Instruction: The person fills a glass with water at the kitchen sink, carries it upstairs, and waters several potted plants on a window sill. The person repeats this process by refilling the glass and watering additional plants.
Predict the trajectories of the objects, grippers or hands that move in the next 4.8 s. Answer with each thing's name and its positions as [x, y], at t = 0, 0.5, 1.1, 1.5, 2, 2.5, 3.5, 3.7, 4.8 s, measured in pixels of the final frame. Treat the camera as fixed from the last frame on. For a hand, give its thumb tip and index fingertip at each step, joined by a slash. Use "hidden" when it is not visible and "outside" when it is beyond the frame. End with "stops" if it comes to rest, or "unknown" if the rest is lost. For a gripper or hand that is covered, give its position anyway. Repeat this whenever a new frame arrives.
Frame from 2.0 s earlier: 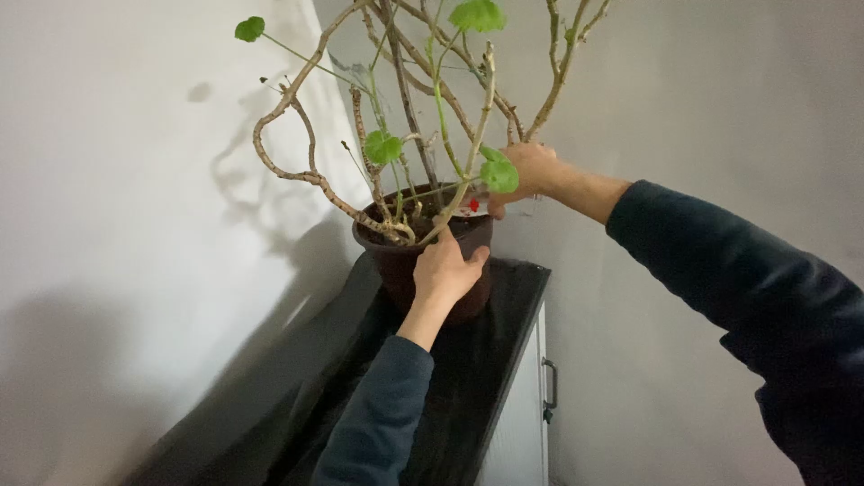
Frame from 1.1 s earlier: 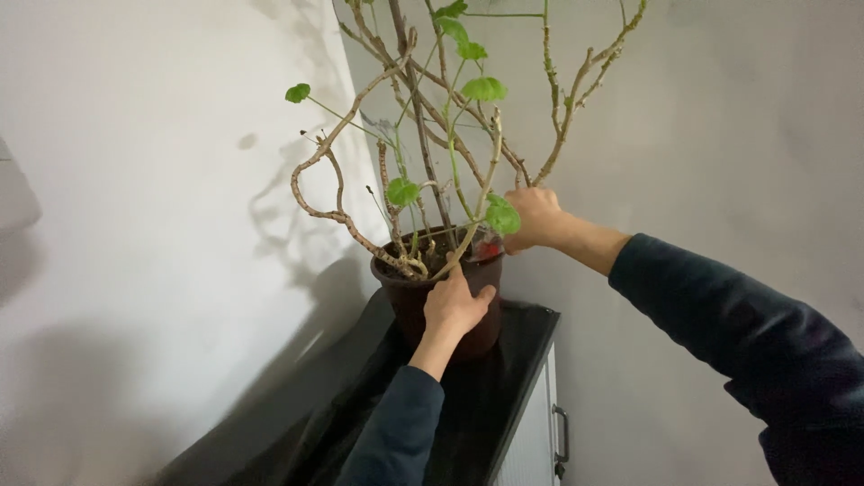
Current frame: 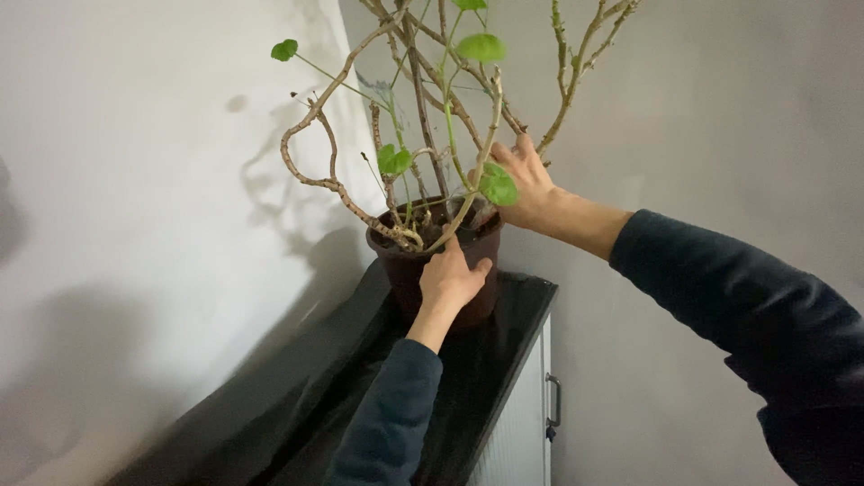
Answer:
clear drinking glass with red logo: [487, 207] [486, 213] [535, 264] [608, 381] outside hidden hidden hidden hidden
left hand: [484, 260]/[443, 233] [484, 278]/[444, 238] [524, 306]/[488, 269] [574, 409]/[537, 359] outside outside unknown
right hand: [499, 188]/[496, 187] [504, 216]/[507, 186] [527, 281]/[531, 261] [594, 418]/[593, 368] outside unknown

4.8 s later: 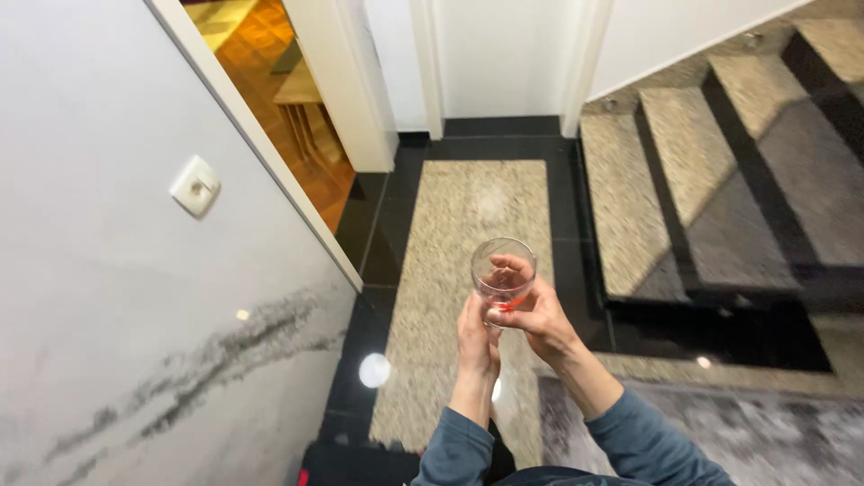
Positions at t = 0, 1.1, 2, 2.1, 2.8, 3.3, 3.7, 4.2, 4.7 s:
clear drinking glass with red logo: [502, 279] [308, 48] [150, 60] [137, 63] [6, 117] outside outside outside outside
left hand: [479, 288]/[490, 283] [303, 61]/[311, 61] [154, 80]/[157, 80] [143, 86]/[147, 85] [21, 143]/[25, 141] outside outside outside outside
right hand: [486, 322]/[496, 261] [300, 53]/[298, 34] [146, 57]/[131, 45] [135, 59]/[119, 49] [7, 104]/outside outside outside outside outside

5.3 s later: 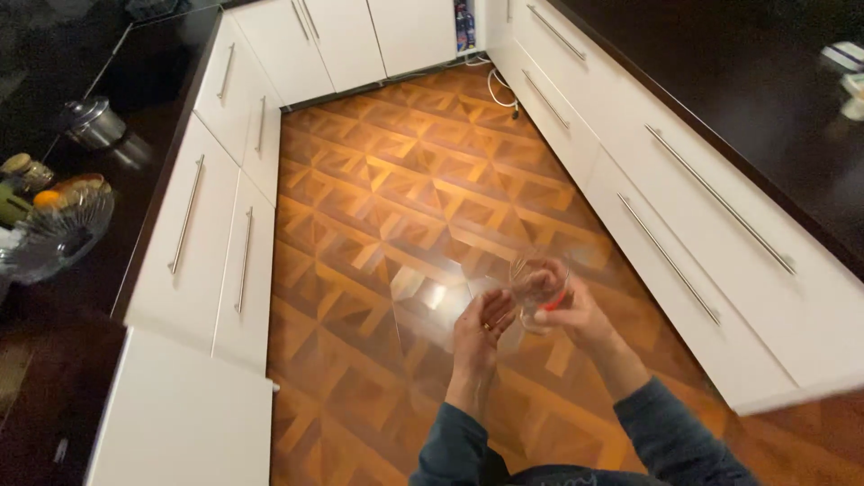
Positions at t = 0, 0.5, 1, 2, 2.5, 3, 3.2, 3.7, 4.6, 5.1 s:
clear drinking glass with red logo: [539, 290] [447, 123] [394, 30] outside outside outside outside outside stops
left hand: [479, 294]/[498, 290] [417, 148]/[430, 148] [376, 61]/[385, 60] outside outside outside outside outside outside outside
right hand: [531, 325]/[530, 264] [434, 144]/[443, 107] [388, 45]/[391, 18] outside outside outside outside outside stops

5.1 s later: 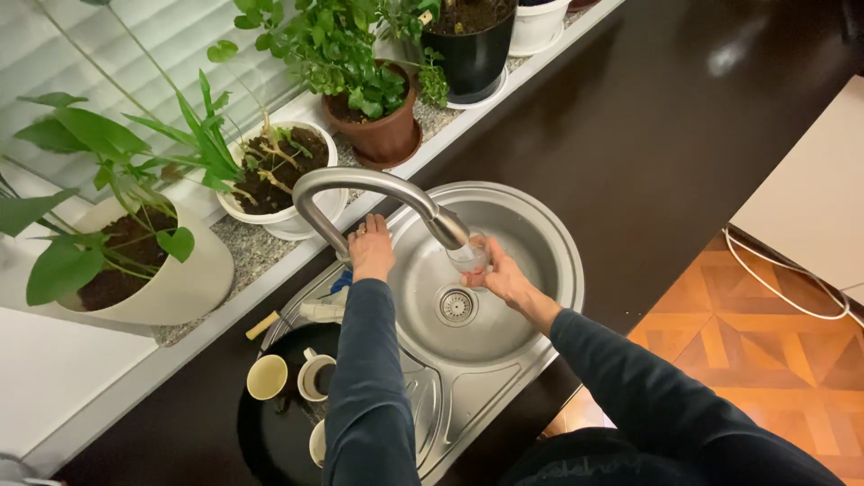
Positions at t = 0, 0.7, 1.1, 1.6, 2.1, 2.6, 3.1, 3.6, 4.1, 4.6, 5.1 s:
clear drinking glass with red logo: [470, 259] [473, 258] [473, 254] [474, 252] [537, 262] [838, 345] outside hidden hidden hidden hidden
left hand: [389, 241]/[377, 217] [386, 242]/[382, 215] [384, 234]/[383, 214] [383, 238]/[379, 219] [470, 275]/[474, 275] [746, 325]/[755, 329] outside outside unknown
right hand: [457, 283]/[468, 247] [463, 281]/[472, 246] [465, 278]/[474, 247] [469, 282]/[478, 252] [520, 293]/[534, 253] [856, 410]/outside outside unknown

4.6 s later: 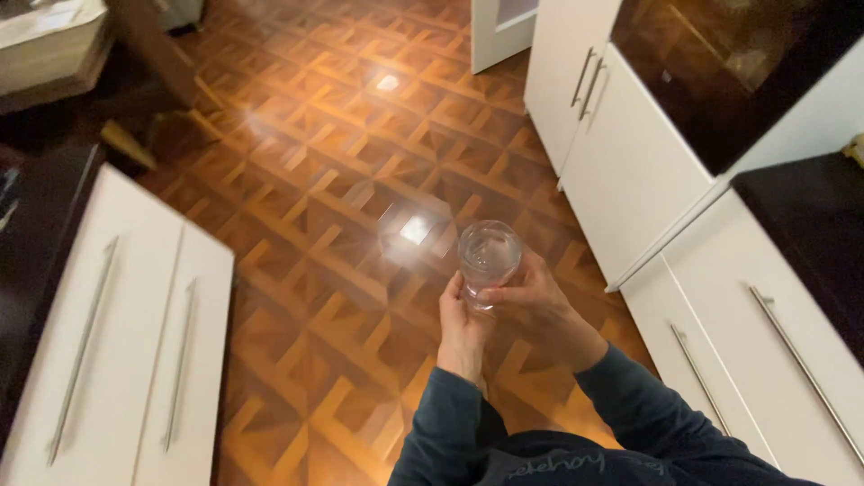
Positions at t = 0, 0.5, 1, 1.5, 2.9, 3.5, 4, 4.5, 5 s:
clear drinking glass with red logo: [487, 263] [489, 79] outside outside outside outside outside outside outside
left hand: [465, 265]/[473, 263] [467, 98]/[472, 99] [458, 28]/[472, 24] outside outside outside outside outside outside
right hand: [464, 311]/[475, 250] [468, 81]/[480, 46] outside outside outside outside outside outside outside

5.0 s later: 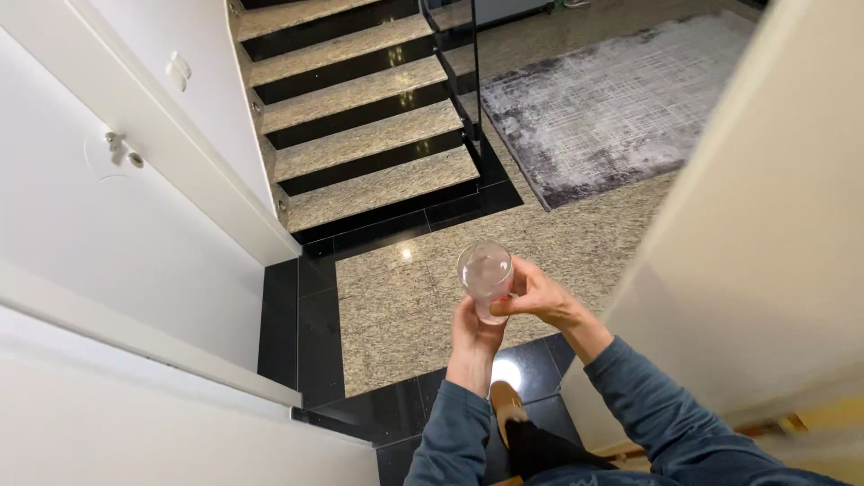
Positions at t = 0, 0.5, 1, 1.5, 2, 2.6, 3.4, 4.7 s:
clear drinking glass with red logo: [486, 279] [457, 153] [423, 71] [390, 18] outside outside outside outside
left hand: [482, 284]/[487, 277] [451, 164]/[455, 159] [415, 97]/[420, 93] [384, 43]/[389, 41] [351, 1]/outside outside outside outside
right hand: [487, 315]/[479, 262] [450, 169]/[447, 126] [413, 78]/[414, 49] [378, 20]/outside outside outside outside outside

